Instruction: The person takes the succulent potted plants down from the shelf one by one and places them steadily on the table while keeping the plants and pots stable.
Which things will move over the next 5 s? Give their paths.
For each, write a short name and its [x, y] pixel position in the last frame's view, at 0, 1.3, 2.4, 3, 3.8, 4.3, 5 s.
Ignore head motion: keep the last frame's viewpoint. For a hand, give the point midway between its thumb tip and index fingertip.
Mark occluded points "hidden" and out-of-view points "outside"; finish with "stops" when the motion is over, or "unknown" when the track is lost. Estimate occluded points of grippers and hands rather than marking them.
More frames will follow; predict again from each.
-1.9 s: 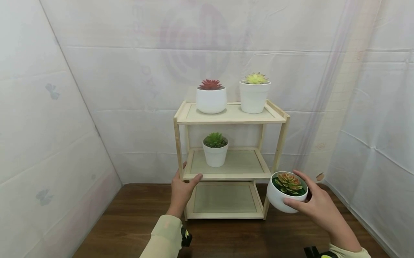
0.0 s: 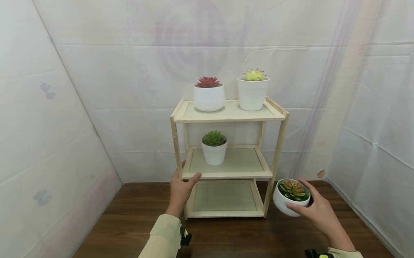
orange-green succulent in round white pot: [291, 197] [289, 195] [285, 196] [284, 199] [282, 201] [282, 202] hidden
right hand: [289, 189] [288, 190] [284, 194] [282, 196] [280, 198] [281, 199] unknown

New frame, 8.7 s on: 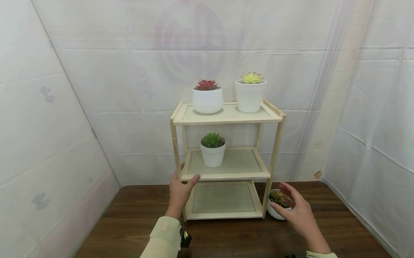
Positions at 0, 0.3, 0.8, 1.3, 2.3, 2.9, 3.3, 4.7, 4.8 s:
right hand: [271, 193] [269, 193] [266, 190] [264, 187] [258, 181] [254, 180] [252, 178] [242, 168] [241, 167]

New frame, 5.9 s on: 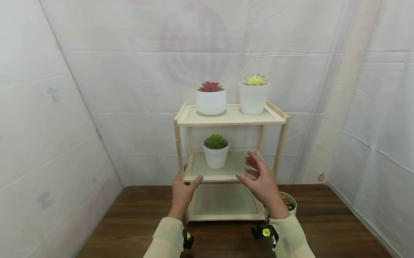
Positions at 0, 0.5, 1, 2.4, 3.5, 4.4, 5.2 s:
right hand: [237, 164] [234, 162] [231, 159] [226, 154] [222, 151] [220, 150] [218, 148]

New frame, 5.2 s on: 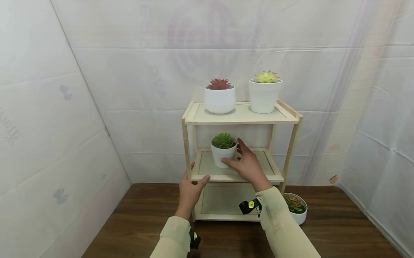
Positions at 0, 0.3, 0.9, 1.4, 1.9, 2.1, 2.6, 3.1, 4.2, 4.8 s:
green succulent in tapered white pot: [224, 151] [224, 151] [224, 151] [224, 151] [224, 151] [224, 151] [224, 152] [226, 152] hidden [239, 156]

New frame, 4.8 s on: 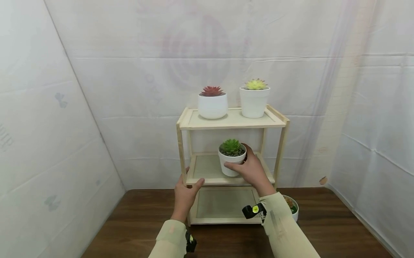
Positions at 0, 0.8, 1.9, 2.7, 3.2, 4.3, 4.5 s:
green succulent in tapered white pot: [232, 158] hidden [247, 168] [254, 173] [258, 177] [267, 187] [269, 189]

